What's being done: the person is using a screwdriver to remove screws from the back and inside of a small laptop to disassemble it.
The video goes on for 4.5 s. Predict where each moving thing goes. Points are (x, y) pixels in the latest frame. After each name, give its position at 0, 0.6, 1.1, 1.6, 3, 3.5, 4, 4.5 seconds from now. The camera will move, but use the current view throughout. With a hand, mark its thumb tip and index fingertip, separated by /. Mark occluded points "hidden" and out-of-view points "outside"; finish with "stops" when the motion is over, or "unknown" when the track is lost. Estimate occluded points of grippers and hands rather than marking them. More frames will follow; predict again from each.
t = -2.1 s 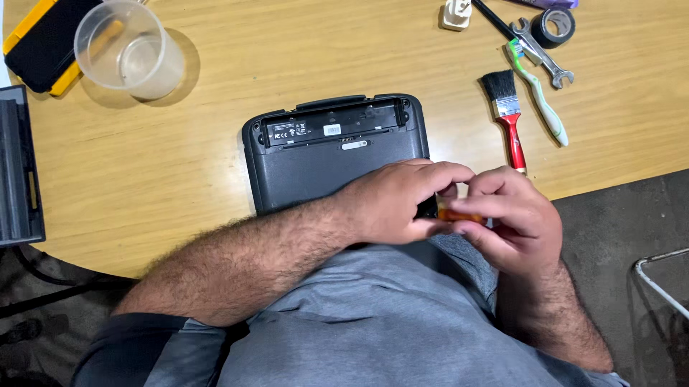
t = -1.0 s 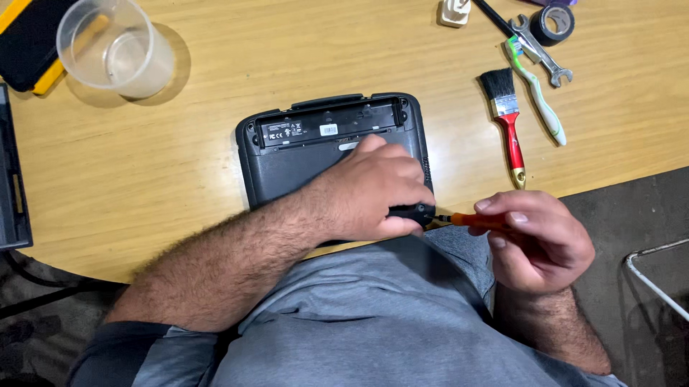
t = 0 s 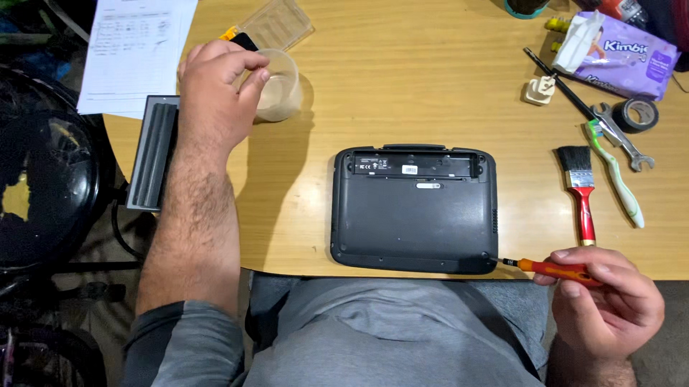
orange and red screwdriver: (550, 270) (542, 277) (471, 268) (393, 257) hidden (341, 250) (335, 250) hidden
left hand: (263, 73)/(267, 63) (363, 241)/(362, 227) (367, 262)/(372, 233) (330, 259)/(345, 216) (336, 252)/(332, 235) (334, 259)/(334, 234) (335, 263)/(337, 236) (336, 259)/(343, 233)
right hand: (569, 283)/(598, 269) (559, 292)/(583, 269) (477, 282)/(486, 261) (401, 272)/(396, 249) (340, 265)/(325, 257) (332, 273)/(336, 242) (335, 258)/(330, 249) (327, 265)/(309, 265)

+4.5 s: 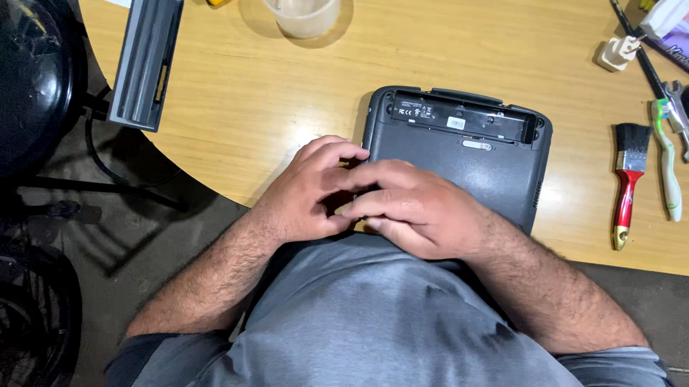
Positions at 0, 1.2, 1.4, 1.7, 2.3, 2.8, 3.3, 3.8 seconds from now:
left hand: (356, 212)/(369, 185) (378, 229)/(366, 201) (369, 219)/(367, 211) (377, 221)/(362, 201) (374, 217)/(369, 205) (370, 221)/(360, 210) (367, 216)/(366, 212) (340, 180)/(351, 170)
right hand: (362, 219)/(340, 217) (368, 222)/(360, 216) (374, 210)/(357, 213) (362, 238)/(356, 217) (367, 239)/(357, 220) (374, 222)/(352, 224) (367, 224)/(347, 223) (375, 212)/(355, 202)

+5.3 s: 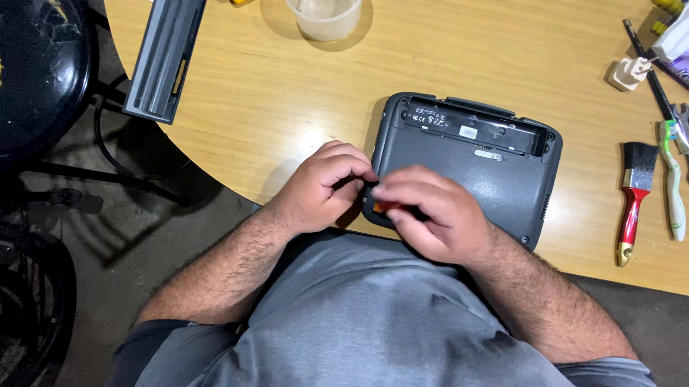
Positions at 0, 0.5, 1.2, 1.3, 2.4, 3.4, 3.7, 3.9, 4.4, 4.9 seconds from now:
orange and red screwdriver: (385, 206) (391, 208) (394, 211) (396, 210) (508, 174) (686, 155) (673, 163) outside (642, 180) (644, 165)
small black laptop: (463, 172) (463, 172) (463, 172) (463, 172) (463, 172) (465, 175) (464, 184) (483, 177) (503, 156) (480, 168)
left hand: (365, 178)/(374, 181) (365, 186)/(376, 187) (363, 213)/(375, 200) (365, 217)/(374, 203) outside (433, 117)/(460, 93) (427, 112)/(455, 105) (447, 101)/(465, 97) (410, 18)/(469, 61) (457, 96)/(467, 90)
right hand: (385, 211)/(372, 194) (392, 214)/(381, 197) (391, 215)/(382, 200) (396, 214)/(386, 197) (524, 176)/(542, 157) outside outside outside (683, 177)/(666, 175) (677, 165)/outside

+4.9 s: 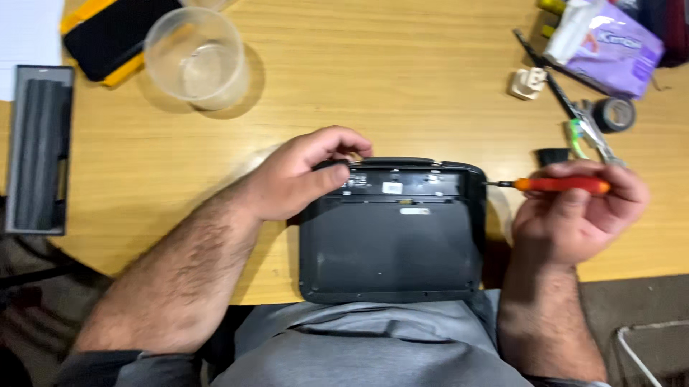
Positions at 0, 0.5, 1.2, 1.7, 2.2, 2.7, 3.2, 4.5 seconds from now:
orange and red screwdriver: (550, 185) (506, 182) (465, 172) (462, 173) (451, 172) (453, 172) hidden (459, 172)
left hand: (348, 170)/(367, 146) (357, 182)/(371, 159) (339, 176)/(358, 163) (343, 180)/(358, 167) (343, 181)/(358, 166) (354, 183)/(366, 163) (460, 180)/(463, 174) (452, 177)/(485, 140)
right hand: (577, 182)/(608, 176) (518, 193)/(545, 173) (463, 174)/(484, 162) (457, 180)/(481, 161) (462, 178)/(461, 154) (480, 165)/(447, 161) (479, 173)/(451, 166) (471, 171)/(458, 161)

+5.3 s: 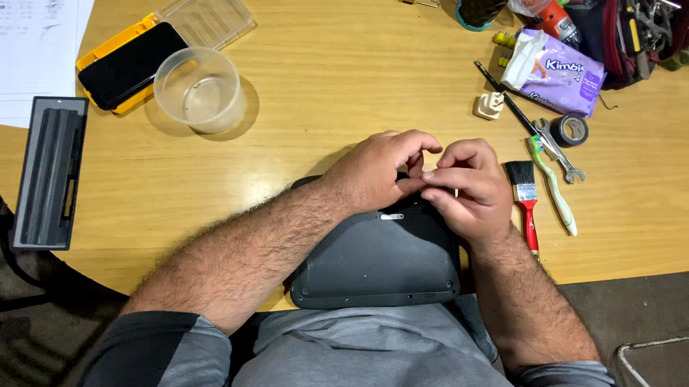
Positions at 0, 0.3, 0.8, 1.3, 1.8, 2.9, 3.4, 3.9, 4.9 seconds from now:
orange and red screwdriver: (432, 175) (433, 175) (435, 177) (432, 179) (447, 178) (462, 171) (447, 178) (426, 187) (409, 190)
left hand: (426, 186)/(439, 153) (427, 182)/(443, 152) (425, 181)/(442, 146) (389, 139)/(400, 122) (402, 191)/(412, 176) (201, 92)/(204, 79) (236, 128)/(228, 120) (346, 178)/(355, 171) (345, 180)/(351, 174)
right hand: (425, 188)/(426, 176) (438, 176)/(432, 161) (441, 179)/(428, 163) (422, 188)/(428, 162) (453, 176)/(457, 164) (484, 171)/(498, 164) (451, 182)/(465, 158) (415, 188)/(421, 175) (411, 196)/(407, 183)

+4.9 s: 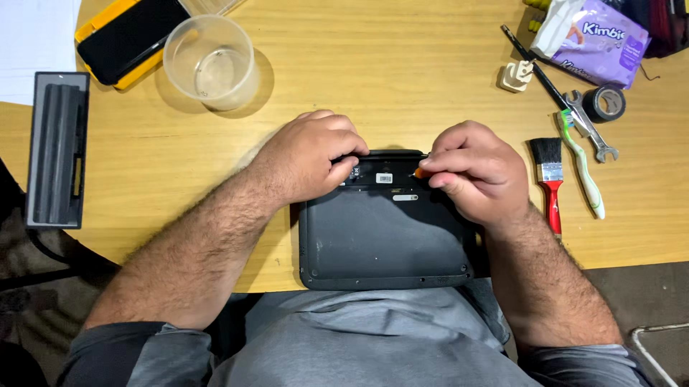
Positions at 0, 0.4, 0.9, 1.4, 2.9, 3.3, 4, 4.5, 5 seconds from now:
orange and red screwdriver: (423, 171) (432, 173) (433, 171) (434, 169) (435, 168) (434, 165) (431, 166) (463, 155) (474, 149)
left hand: (355, 161)/(361, 154) (415, 186)/(412, 172) (433, 185)/(424, 160) (429, 177)/(429, 152) (425, 175)/(455, 124) (425, 177)/(453, 120) (426, 178)/(450, 118) (408, 182)/(408, 163) (340, 99)/(341, 108)
right hand: (426, 178)/(421, 164) (440, 173)/(421, 162) (436, 183)/(430, 163) (438, 173)/(425, 160) (441, 168)/(425, 156) (439, 166)/(429, 150) (419, 172)/(418, 148) (468, 154)/(477, 131) (481, 150)/(493, 129)

